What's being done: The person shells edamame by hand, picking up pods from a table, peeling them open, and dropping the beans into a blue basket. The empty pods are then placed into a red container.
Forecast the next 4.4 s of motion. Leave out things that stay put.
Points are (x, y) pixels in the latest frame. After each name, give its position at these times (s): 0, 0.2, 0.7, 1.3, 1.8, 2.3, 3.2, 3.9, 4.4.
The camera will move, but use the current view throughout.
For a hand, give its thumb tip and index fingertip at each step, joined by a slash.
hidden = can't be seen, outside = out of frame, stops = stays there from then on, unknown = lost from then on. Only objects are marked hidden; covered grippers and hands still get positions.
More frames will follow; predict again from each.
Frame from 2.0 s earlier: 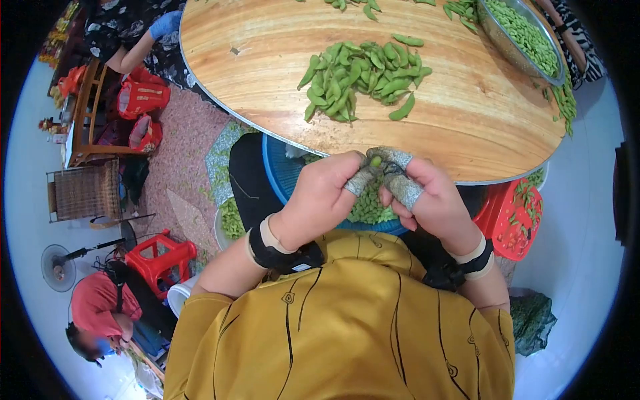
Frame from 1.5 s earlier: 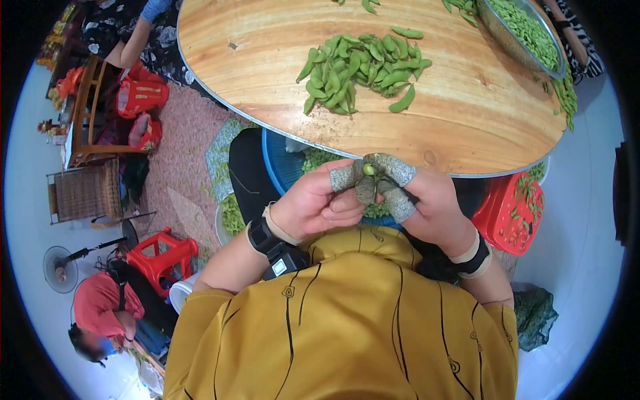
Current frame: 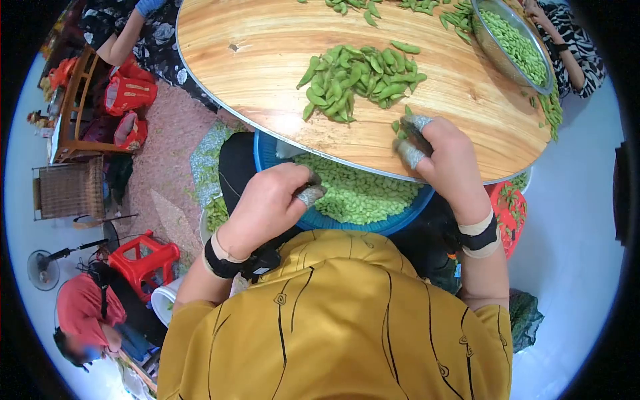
curved green edamame pod: (408, 114) (413, 126) (426, 154) (433, 173) (425, 174) (417, 176) (372, 178) (374, 178) (384, 196)
left hand: (312, 191)/(310, 183) (326, 198)/(320, 192) (385, 183)/(404, 161) (246, 178)/(238, 174) (390, 200)/(415, 174) (253, 205)/(246, 176) (357, 190)/(369, 185) (344, 193)/(364, 184) (365, 200)/(372, 212)
right hand: (408, 146)/(416, 129) (406, 177)/(413, 142) (431, 185)/(430, 171) (434, 190)/(433, 165) (456, 179)/(463, 164) (434, 166)/(425, 157) (394, 195)/(374, 163) (399, 195)/(379, 163) (400, 195)/(378, 188)

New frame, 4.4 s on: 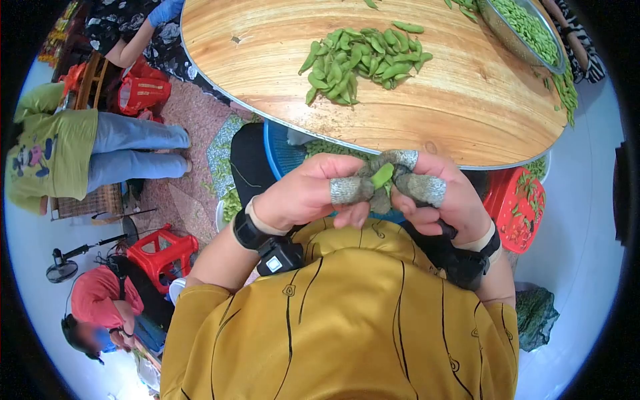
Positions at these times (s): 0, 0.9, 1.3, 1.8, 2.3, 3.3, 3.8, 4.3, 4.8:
curved green edamame pod: (382, 176) (376, 165) (366, 207) (354, 188) stops
left hand: (367, 183)/(375, 195) (362, 182)/(369, 189) (345, 217)/(356, 223) (337, 185)/(336, 186) (332, 209)/(348, 197) (341, 191)/(354, 193) (345, 195)/(351, 202) (352, 200)/(352, 201) (346, 197)/(355, 198)
right hand: (403, 177)/(380, 170) (391, 176)/(393, 156) (376, 215)/(385, 196) (377, 199)/(377, 182) (358, 205)/(362, 182) (367, 192)/(379, 177) (380, 195)/(373, 180) (369, 194)/(379, 181) (366, 201)/(366, 181)

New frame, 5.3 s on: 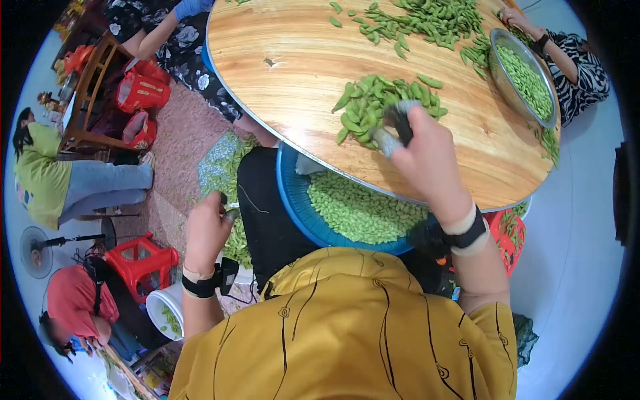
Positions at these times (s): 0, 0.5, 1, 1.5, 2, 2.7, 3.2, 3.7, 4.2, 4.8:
green edamame pod: hidden (383, 160) (380, 192) (379, 177) (382, 202) (383, 185) (390, 193) (394, 201) (387, 202) (381, 220)
left hand: (229, 212)/(221, 206) (368, 186)/(374, 177) (369, 197)/(374, 200) (361, 192)/(371, 184) (383, 213)/(387, 211) (362, 203)/(374, 192) (374, 191)/(379, 203) (382, 203)/(391, 209) (377, 197)/(386, 208) (369, 212)/(376, 225)
right hand: (385, 134)/(397, 120) (394, 172)/(405, 142) (391, 203)/(396, 172) (398, 210)/(384, 187) (394, 195)/(386, 188) (396, 210)/(385, 194) (399, 208)/(394, 192) (398, 203)/(393, 197) (398, 210)/(396, 202) (390, 220)/(387, 220)

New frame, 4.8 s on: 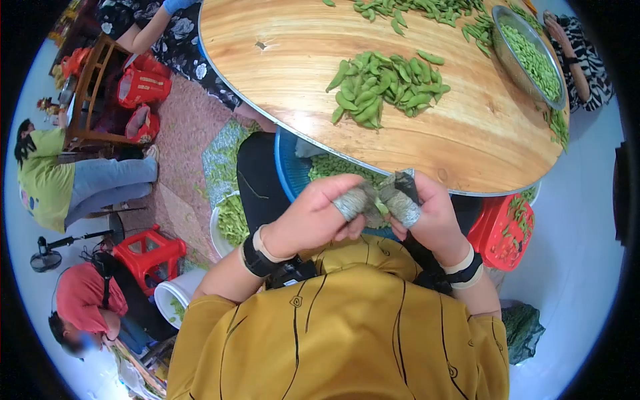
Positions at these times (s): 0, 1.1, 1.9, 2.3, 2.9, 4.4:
green edamame pod: hidden (388, 130) (404, 155) (401, 169) (387, 169) (234, 201)
left hand: (364, 195)/(373, 208) (391, 152)/(399, 160) (377, 176)/(389, 167) (381, 175)/(385, 185) (373, 177)/(378, 189) (232, 211)/(219, 202)
right hand: (387, 202)/(385, 203) (403, 172)/(413, 145) (425, 185)/(405, 154) (421, 181)/(399, 169) (411, 194)/(402, 173) (370, 198)/(375, 187)

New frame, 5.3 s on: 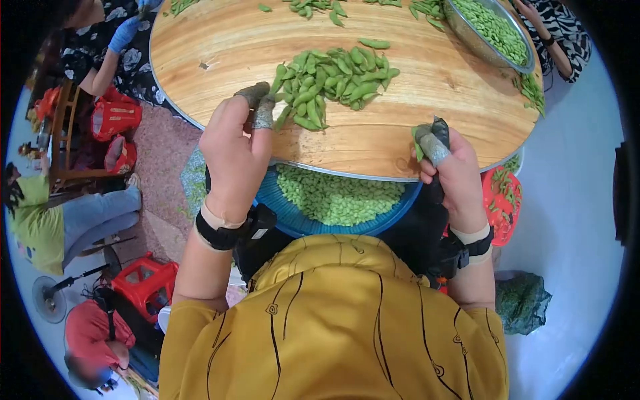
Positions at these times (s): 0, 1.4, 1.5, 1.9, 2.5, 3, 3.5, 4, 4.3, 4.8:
short green edamame pod: (418, 146) (345, 163) (353, 175) (346, 164) (351, 175) (343, 175) (336, 198) (330, 195) (278, 208) (220, 223)
left hand: (258, 109)/(261, 93) (339, 182)/(347, 170) (344, 186)/(351, 174) (335, 182)/(344, 171) (339, 188)/(341, 187) (337, 187)/(335, 190) (315, 217)/(327, 216) (312, 208)/(312, 212) (327, 232)/(322, 245) (221, 228)/(211, 222)
right hand: (424, 135)/(417, 137) (371, 192)/(350, 163) (369, 193)/(346, 165) (369, 192)/(349, 162) (366, 188)/(345, 177) (369, 197)/(347, 182) (359, 208)/(363, 194) (350, 214)/(359, 204) (338, 233)/(342, 228) (322, 161)/(341, 151)

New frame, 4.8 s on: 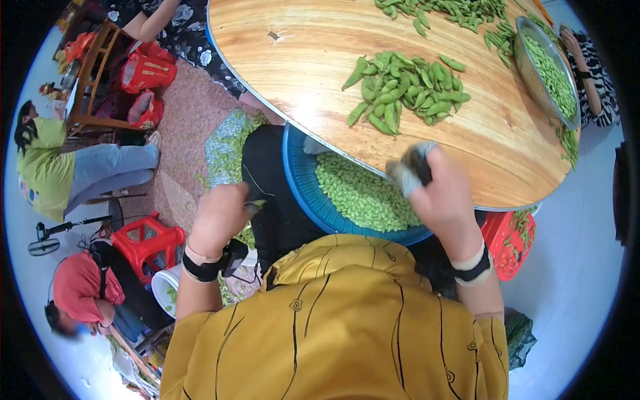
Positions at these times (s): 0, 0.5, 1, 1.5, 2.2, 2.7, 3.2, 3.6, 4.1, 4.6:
long green edamame pod: (391, 118) (402, 149) (409, 152) (417, 166) (409, 175) (412, 186) (405, 200) (398, 213) (385, 188) (382, 189)
left hand: (258, 210)/(248, 201) (397, 165)/(411, 171) (405, 175)/(412, 173) (393, 178)/(401, 168) (401, 192)/(399, 182) (391, 202)/(400, 200) (386, 212)/(385, 210) (406, 195)/(407, 211) (370, 180)/(377, 183) (395, 203)/(395, 210)
right hand: (396, 169)/(414, 163) (420, 173)/(422, 159) (431, 195)/(428, 165) (430, 197)/(421, 168) (429, 202)/(412, 185) (426, 201)/(431, 188) (410, 208)/(422, 197) (409, 209)/(404, 189) (400, 224)/(403, 205) (411, 190)/(406, 189)

